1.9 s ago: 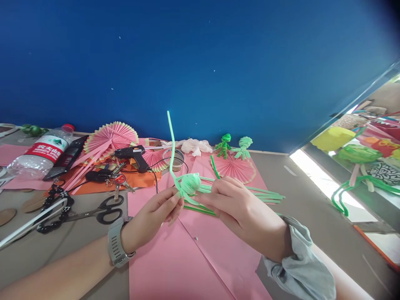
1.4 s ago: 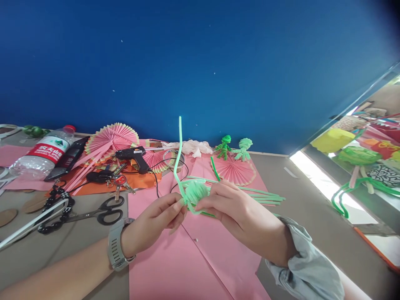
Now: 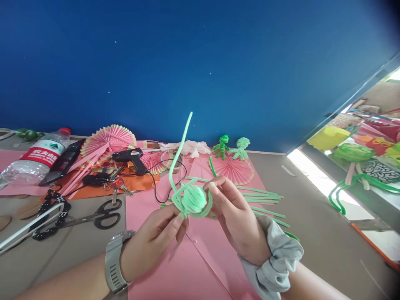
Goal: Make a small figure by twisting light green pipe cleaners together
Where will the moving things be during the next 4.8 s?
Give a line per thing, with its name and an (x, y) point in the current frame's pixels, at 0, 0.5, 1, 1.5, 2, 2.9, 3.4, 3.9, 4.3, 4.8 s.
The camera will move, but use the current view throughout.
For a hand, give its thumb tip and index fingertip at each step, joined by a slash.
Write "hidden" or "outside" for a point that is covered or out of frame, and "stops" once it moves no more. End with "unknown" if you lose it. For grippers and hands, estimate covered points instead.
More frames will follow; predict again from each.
light green pipe cleaner figure in progress: (192, 200) (187, 193) (186, 193) (185, 193) (188, 197) (190, 199) (216, 256) (178, 182) (182, 187) (207, 269)
left hand: (181, 215)/(183, 235) (178, 207)/(180, 225) (176, 206)/(184, 221) (175, 210)/(181, 223) (177, 212)/(186, 223) (179, 217)/(185, 232) (195, 265)/(199, 281) (171, 197)/(173, 214) (168, 202)/(173, 224) (191, 274)/(191, 295)
right hand: (212, 185)/(213, 194) (217, 188)/(209, 196) (200, 204)/(197, 210) (203, 201)/(202, 206) (201, 203)/(207, 208) (211, 185)/(200, 199) (203, 198)/(203, 204) (195, 243)/(193, 252) (208, 193)/(208, 205) (189, 229)/(192, 234)

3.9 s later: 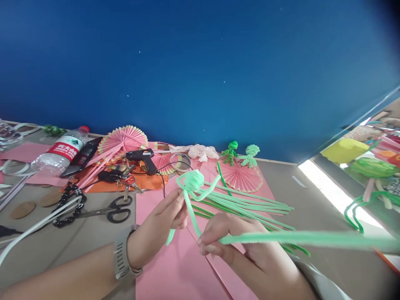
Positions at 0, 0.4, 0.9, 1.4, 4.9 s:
light green pipe cleaner figure in progress: (192, 183) (196, 188) (216, 270) (178, 175) (192, 189)
left hand: (184, 197)/(185, 214) (183, 200)/(187, 222) (199, 274)/(199, 294) (175, 190)/(178, 203) unknown
right hand: (209, 241)/(207, 250) (220, 195)/(219, 207) (200, 229)/(202, 234) (218, 210)/(207, 230) (213, 227)/(199, 237)

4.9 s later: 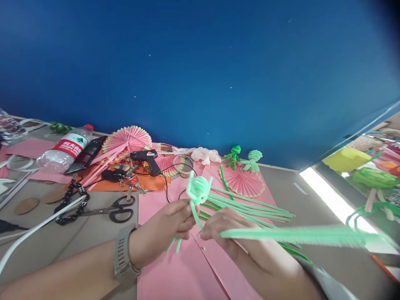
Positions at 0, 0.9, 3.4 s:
right hand: (220, 231)/(206, 239) (214, 206)/(210, 220) (225, 210)/(221, 225)

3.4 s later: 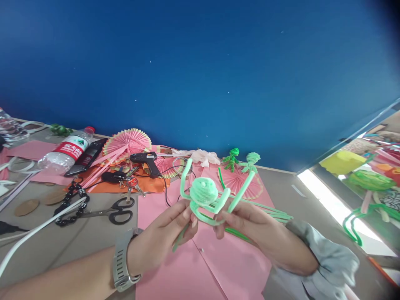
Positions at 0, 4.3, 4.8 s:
light green pipe cleaner figure in progress: (202, 196) (207, 196) (220, 273)
left hand: (192, 208)/(193, 228) (194, 216)/(200, 235) (196, 273)/(197, 297)
right hand: (222, 211)/(219, 225) (218, 223)/(214, 237) (209, 245)/(206, 258)

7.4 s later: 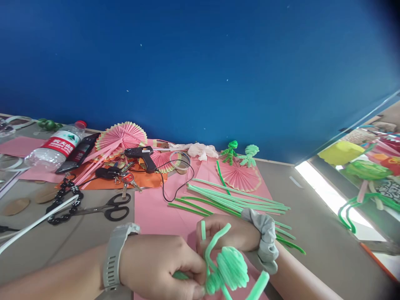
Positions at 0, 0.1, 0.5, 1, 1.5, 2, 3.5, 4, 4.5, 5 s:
light green pipe cleaner figure in progress: (227, 270) (228, 274) (230, 259) (224, 270) (197, 184) (248, 278) (224, 286) (203, 193) (212, 200) (229, 280)
left hand: (200, 288)/outside (203, 298)/outside (208, 277)/(215, 292) (196, 288)/outside (189, 205)/(191, 216) (213, 288)/outside (192, 282)/outside (192, 208)/(188, 225) (197, 224)/(195, 252) (198, 266)/(185, 295)
right hand: (207, 252)/(209, 243) (209, 257)/(209, 256) (217, 236)/(220, 244) (209, 253)/(212, 254) (220, 222)/(210, 230) (217, 241)/(214, 241) (203, 259)/(207, 263) (215, 225)/(199, 223) (207, 208)/(204, 219) (200, 251)/(202, 260)

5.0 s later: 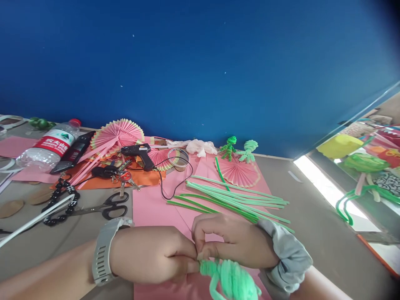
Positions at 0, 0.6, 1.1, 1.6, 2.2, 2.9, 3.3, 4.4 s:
light green pipe cleaner figure in progress: (229, 277) (201, 244) (227, 199) (217, 192) (205, 184) (210, 191) stops
left hand: (198, 264)/(184, 293) (184, 242)/(182, 262) (195, 214)/(189, 233) (193, 216)/(192, 238) (189, 208)/(200, 231) (197, 213)/(201, 233) (193, 209)/(196, 232) (193, 211)/(196, 220)
right hand: (199, 248)/(201, 258) (203, 229)/(197, 237) (218, 225)/(198, 226) (212, 220)/(192, 218) (205, 220)/(200, 218) (198, 203)/(202, 217) (197, 202)/(201, 216) (195, 202)/(201, 213)

